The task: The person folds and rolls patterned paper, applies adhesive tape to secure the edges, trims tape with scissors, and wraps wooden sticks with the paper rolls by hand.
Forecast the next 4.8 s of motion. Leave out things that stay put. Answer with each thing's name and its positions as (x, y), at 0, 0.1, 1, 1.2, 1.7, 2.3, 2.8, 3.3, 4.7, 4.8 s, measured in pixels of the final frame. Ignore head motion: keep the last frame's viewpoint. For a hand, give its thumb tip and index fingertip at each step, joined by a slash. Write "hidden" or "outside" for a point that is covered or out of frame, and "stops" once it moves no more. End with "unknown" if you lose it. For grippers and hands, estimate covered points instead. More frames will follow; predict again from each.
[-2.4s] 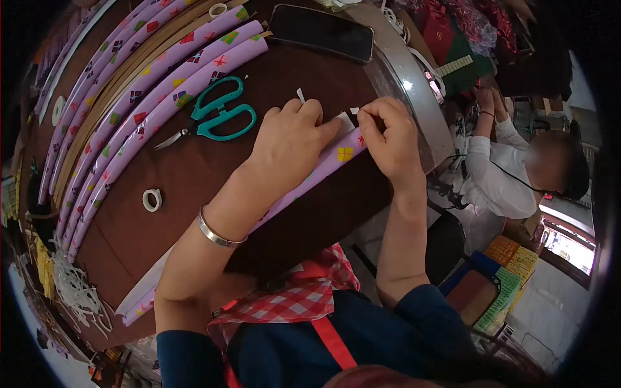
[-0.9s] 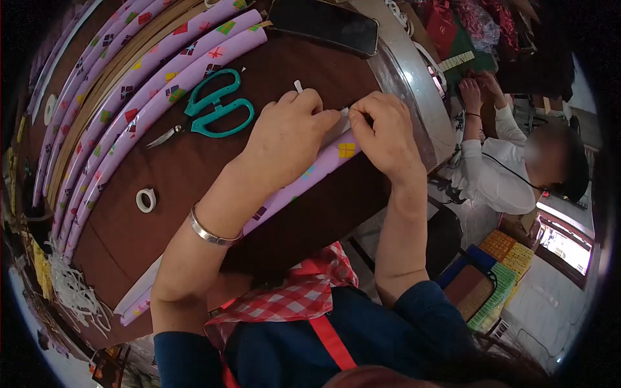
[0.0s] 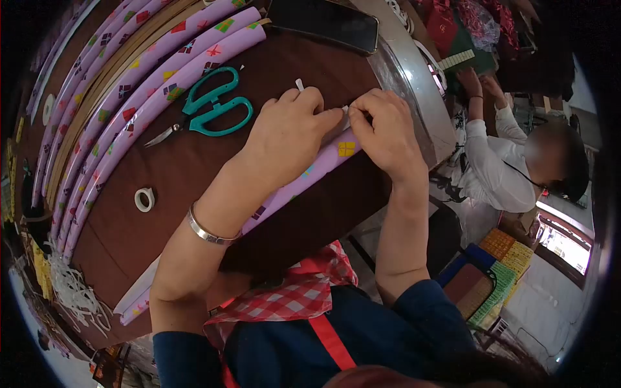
left hand: (317, 127)/(334, 113) (319, 127)/(336, 114) (321, 128)/(336, 115) (320, 130)/(336, 115) (316, 126)/(333, 105) (323, 120)/(331, 105) (342, 111)/(344, 102) (343, 103)/(343, 99) stops
right hand: (355, 112)/(357, 113) (355, 112)/(356, 113) (359, 115)/(362, 110) (363, 116)/(364, 110) (349, 126)/(354, 116) (351, 136)/(365, 111) stops

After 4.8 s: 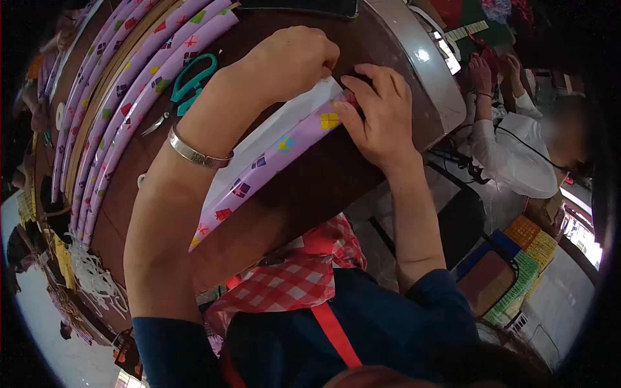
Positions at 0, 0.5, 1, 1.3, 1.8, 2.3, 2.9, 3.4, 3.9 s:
left hand: (325, 70)/(322, 64) (324, 72)/(320, 63) (327, 74)/(323, 67) (329, 76)/(325, 71) (326, 74)/(322, 67) (325, 75)/(323, 69) (320, 77)/(321, 76) (326, 76)/(323, 73) (320, 70)/(318, 65)
right hand: (332, 106)/(348, 82) (332, 107)/(349, 82) (332, 108)/(348, 83) (332, 108)/(349, 82) (338, 103)/(350, 80) (339, 102)/(350, 79) (341, 106)/(349, 88) (337, 108)/(344, 90) (335, 108)/(342, 94)

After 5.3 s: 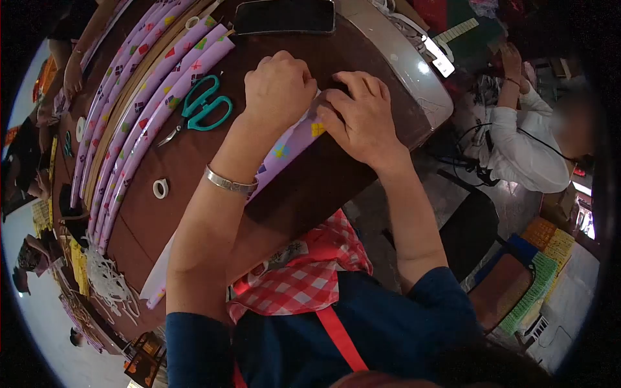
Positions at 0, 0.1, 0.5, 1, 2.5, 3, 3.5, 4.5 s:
purple patterned paper roll: (254, 182) (253, 184) (245, 186) (225, 199) (194, 239) (190, 240) (192, 239) (104, 210)
left hand: (309, 80)/(300, 81) (307, 80)/(299, 80) (284, 81)/(276, 82) (175, 129)/(171, 129) (218, 246)/(198, 238) (210, 244)/(196, 234) (209, 243)/(196, 231) (109, 230)/(89, 210)
right hand: (320, 114)/(329, 99) (320, 112)/(329, 99) (321, 111)/(329, 99) (313, 105)/(310, 70) (264, 189)/(249, 172) (258, 195)/(246, 176) (262, 185)/(244, 168) (216, 104)/(185, 79)

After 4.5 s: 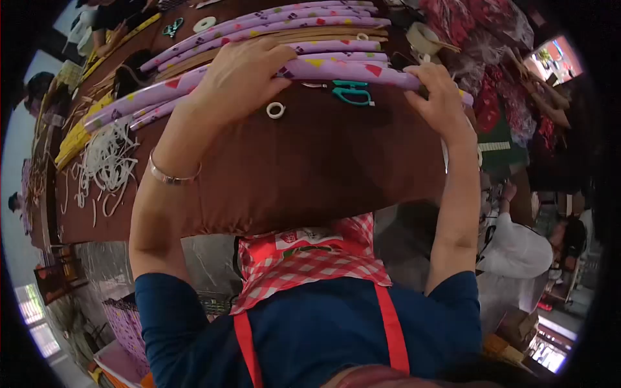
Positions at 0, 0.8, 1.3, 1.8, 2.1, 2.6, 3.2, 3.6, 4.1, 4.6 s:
purple patterned paper roll: (281, 68) (291, 158) (288, 166) (270, 168) (274, 167) (278, 169) (283, 162) (280, 164) (282, 163) (286, 163)
left hand: (286, 79)/(293, 53) (262, 175)/(261, 157) (263, 185)/(260, 167) (261, 184)/(257, 168) (269, 151)/(265, 138) (298, 169)/(296, 155) (289, 180)/(284, 162) (265, 182)/(261, 164) (284, 180)/(278, 159) (267, 111)/(267, 107)
right hand: (409, 91)/(410, 70) (346, 168)/(350, 149) (345, 175)/(350, 157) (346, 167)/(348, 152) (345, 169)/(349, 152) (342, 173)/(347, 155) (320, 174)/(320, 155) (322, 173)/(322, 154) (299, 175)/(292, 156) (308, 179)/(305, 148)

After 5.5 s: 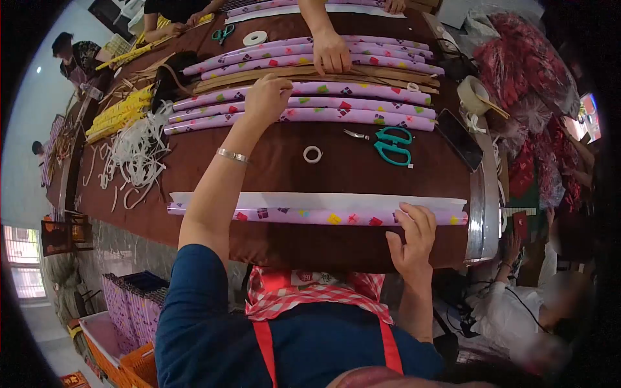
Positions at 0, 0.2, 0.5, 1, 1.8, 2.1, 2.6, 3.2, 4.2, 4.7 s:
purple patterned paper roll: (320, 210) (319, 213) (313, 216) (309, 208) (302, 200) (317, 199) stops
long brown paper strip: hidden hidden hidden (285, 47) (316, 138) (294, 185) (331, 208) (325, 243) (322, 256) (332, 246)
left hand: (288, 89)/(289, 88) (294, 73)/(293, 71) (304, 64)/(308, 59) (278, 46)/(278, 45) (313, 148)/(308, 143) (320, 189)/(317, 181) (273, 187)/(270, 185) (264, 231)/(274, 230) (238, 227)/(230, 221) (225, 209)/(222, 206)
right hand: (386, 231)/(398, 213) (389, 231)/(400, 213) (389, 231)/(400, 215) (372, 242)/(379, 227) (353, 241)/(364, 220) (329, 201)/(333, 180) (397, 237)/(407, 238) (427, 262)/(433, 263) (422, 278)/(430, 271) (431, 271)/(434, 271)

